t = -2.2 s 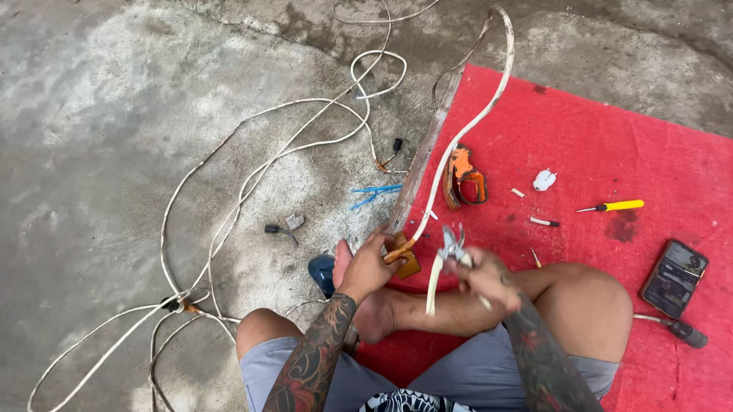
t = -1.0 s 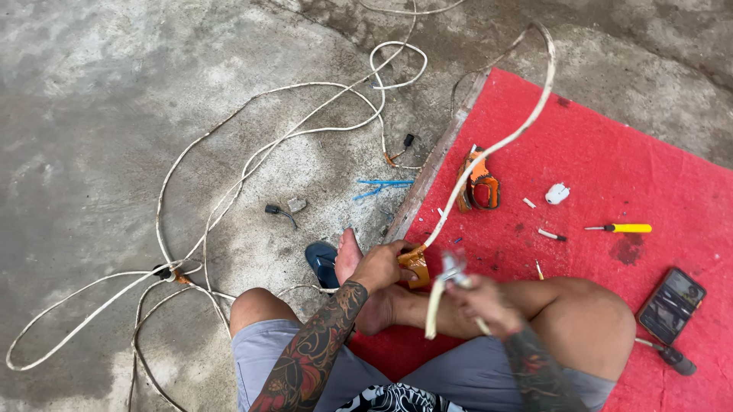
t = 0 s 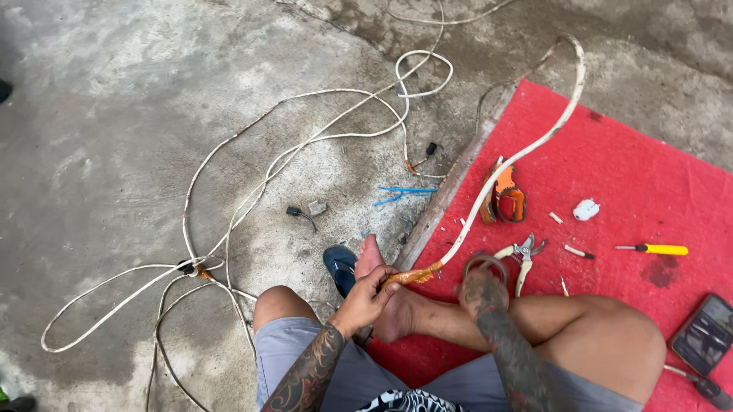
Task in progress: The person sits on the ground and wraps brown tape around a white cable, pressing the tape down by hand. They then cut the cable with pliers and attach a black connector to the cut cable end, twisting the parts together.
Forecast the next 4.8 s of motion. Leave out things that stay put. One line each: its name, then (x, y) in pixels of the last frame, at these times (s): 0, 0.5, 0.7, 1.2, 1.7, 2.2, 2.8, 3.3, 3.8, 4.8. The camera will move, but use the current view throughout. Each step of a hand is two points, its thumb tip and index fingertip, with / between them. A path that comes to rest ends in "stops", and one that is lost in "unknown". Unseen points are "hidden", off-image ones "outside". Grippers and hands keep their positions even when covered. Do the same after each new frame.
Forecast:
long white cable: (472, 217) (443, 209) (443, 213) (395, 184) (456, 171) (461, 166) (462, 128) (470, 123) (473, 148) (391, 162)
left hand: (401, 285)/(399, 271) (364, 256)/(365, 246) (367, 259)/(365, 252) (302, 234)/(302, 234) (350, 228)/(352, 224) (363, 206)/(362, 216) (348, 152)/(351, 176) (350, 168)/(353, 187) (364, 180)/(364, 200) (373, 177)/(361, 184)
right hand: (443, 283)/(465, 269) (557, 225)/(570, 219) (484, 237)/(497, 213) (383, 238)/(374, 217) (404, 262)/(405, 208) (402, 203)/(400, 188) (378, 188)/(387, 146) (405, 185)/(394, 147) (404, 207)/(399, 178) (396, 164)/(419, 156)

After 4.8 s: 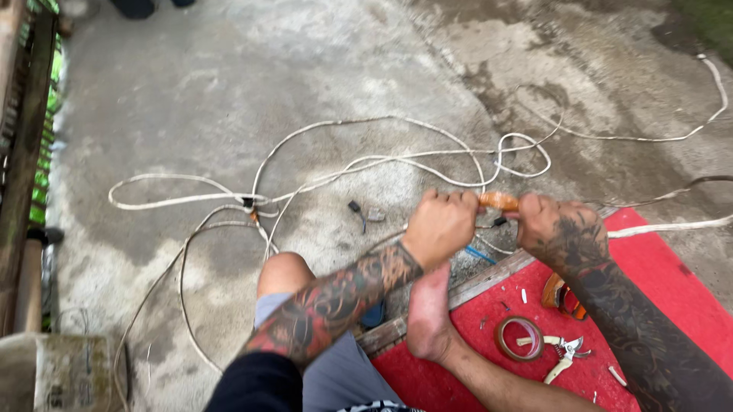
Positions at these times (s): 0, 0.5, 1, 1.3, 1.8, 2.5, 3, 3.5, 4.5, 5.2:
long white cable: (504, 203) (481, 149) (290, 99) (281, 165) (320, 182) (196, 221) (264, 200) (401, 201) (449, 176) (343, 155)
left hand: (481, 206)/(466, 207) (437, 155)/(417, 149) (181, 98)/(177, 105) (190, 213)/(184, 231) (231, 209)/(221, 219) (64, 259)/(73, 275) (157, 256)/(162, 257) (310, 202)/(304, 205) (275, 177)/(294, 143) (296, 158)/(303, 144)
right hand: (507, 207)/(532, 210) (500, 174)/(510, 160) (448, 223)/(426, 210) (442, 257)/(428, 263) outside/(487, 405) (448, 331)/(450, 320) (475, 311)/(477, 300) (408, 268)/(401, 245) (512, 17)/(502, 25) (550, 40)/(545, 63)

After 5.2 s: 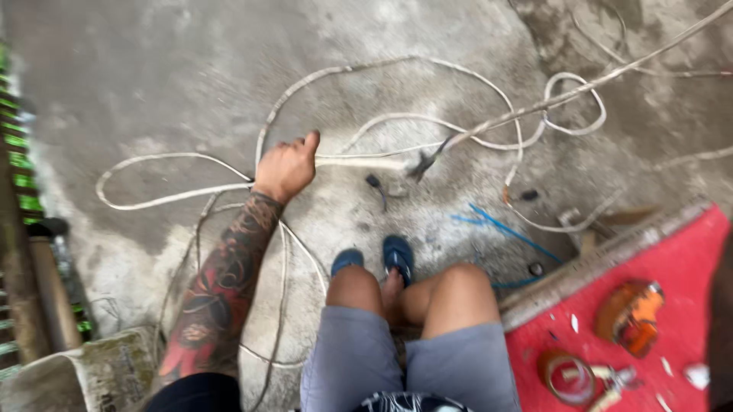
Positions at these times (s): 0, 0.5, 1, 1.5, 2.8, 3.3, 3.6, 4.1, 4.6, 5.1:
long white cable: (366, 164) (357, 179) (305, 213) (314, 218) (450, 158) (538, 239) (554, 246) (482, 231) (485, 369) (459, 395)
black connector with short wires: (372, 181) (372, 181) (372, 181) (380, 203) (730, 361) (577, 367) (531, 370) (523, 384) (527, 393) (532, 403)
left hand: (306, 156)/(313, 137) (325, 197)/(317, 182) (277, 242)/(275, 235) (281, 240)/(283, 239) (430, 170)/(433, 181) (505, 246)/(493, 230) (522, 251)/(502, 235) (459, 261)/(460, 248) (466, 391)/(466, 375) (493, 359)/(500, 357)
right hand: (695, 20)/(663, 34) (396, 225)/(396, 222) (378, 212)/(389, 218) (384, 201)/(392, 207) (726, 322)/(710, 319) (547, 339)/(548, 333) (511, 354)/(532, 341) (501, 373)/(522, 364) (490, 361)/(485, 359) (468, 411)/(462, 390)

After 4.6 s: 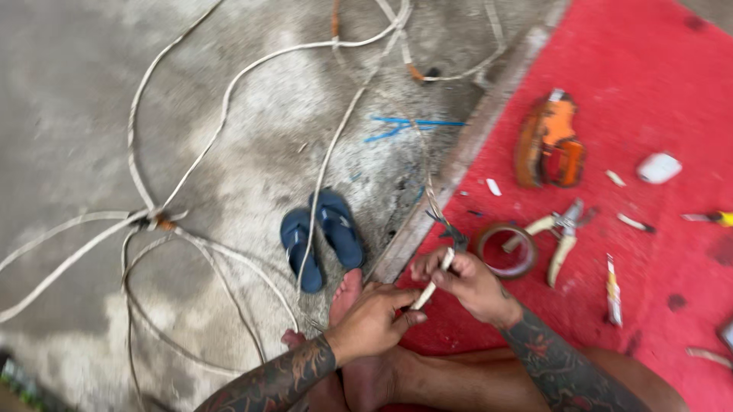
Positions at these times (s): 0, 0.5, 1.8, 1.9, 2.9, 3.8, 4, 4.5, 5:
long white cable: (432, 286) (406, 330) (439, 345) (437, 341) (470, 354) (447, 343) (446, 343) (445, 319) (456, 336)
left hand: (420, 319)/(419, 302) (423, 274)/(436, 267) (438, 324)/(436, 282) (436, 323)/(435, 282) (470, 340)/(480, 324) (458, 314)/(438, 283) (461, 313)/(455, 289) (454, 325)/(465, 327) (457, 319)/(462, 291)
right hand: (430, 276)/(425, 276) (423, 341)/(413, 322) (474, 330)/(476, 320) (470, 326)/(471, 316) (582, 245)/(593, 239) (448, 298)/(461, 286) (453, 284)/(463, 286) (429, 287)/(421, 294) (437, 263)/(428, 259)

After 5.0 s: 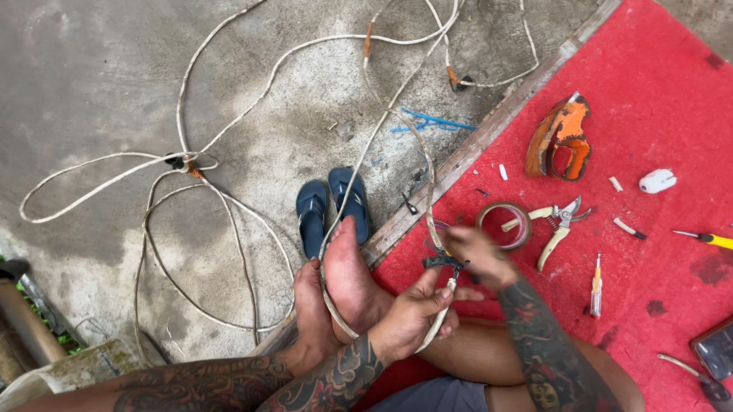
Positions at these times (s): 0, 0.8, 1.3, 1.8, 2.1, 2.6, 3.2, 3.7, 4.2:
long white cable: (443, 309) (454, 270) (453, 290) (452, 289) (450, 274) (432, 281) (412, 283) (423, 285) (439, 284)
left hand: (447, 288)/(457, 268) (460, 277)/(449, 246) (452, 297)/(435, 263) (443, 252)/(464, 270) (433, 245)/(448, 242) (439, 216)/(442, 226) (467, 255)/(453, 234) (388, 173)/(388, 197) (440, 236)/(448, 235)
right hand: (438, 242)/(430, 240) (473, 235)/(468, 236) (433, 279)/(420, 273) (438, 244)/(423, 244) (467, 217)/(468, 209) (431, 259)/(432, 261) (404, 293)/(409, 294) (417, 282)/(415, 296) (436, 265)/(429, 279)

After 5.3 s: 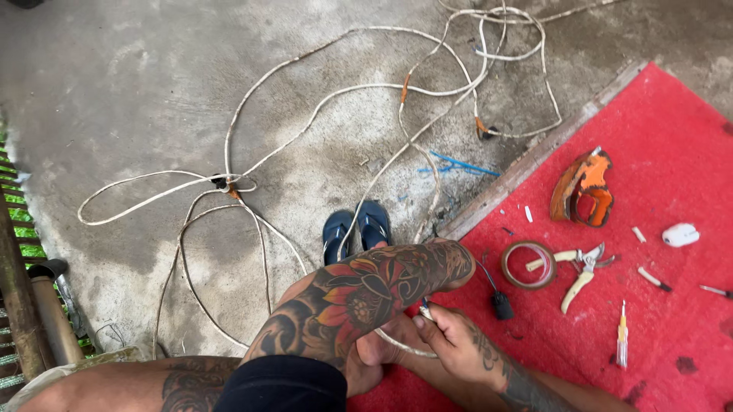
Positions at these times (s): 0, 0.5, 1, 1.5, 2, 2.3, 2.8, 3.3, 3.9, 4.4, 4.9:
long white cable: (425, 314) (466, 285) (482, 322) (441, 331) (393, 334) (418, 342) (459, 334) (472, 330) (453, 330) (433, 343) (469, 331)
left hand: (465, 305)/(448, 292) (437, 253)/(445, 245) (493, 250)/(495, 251) (456, 255)/(443, 265) (443, 297)/(432, 291) (468, 239)/(467, 235) (438, 259)/(461, 254) (472, 266)/(479, 263) (487, 229)/(473, 243) (466, 276)/(457, 268) (450, 234)/(453, 238)
right hand: (424, 318)/(428, 327) (465, 284)/(471, 301) (504, 265)/(507, 285) (451, 284)/(446, 274) (413, 336)/(407, 318) (433, 312)/(427, 301) (485, 296)/(468, 292) (504, 279)/(489, 284) (461, 298)/(449, 295) (444, 332)/(442, 329) (518, 287)/(494, 294)

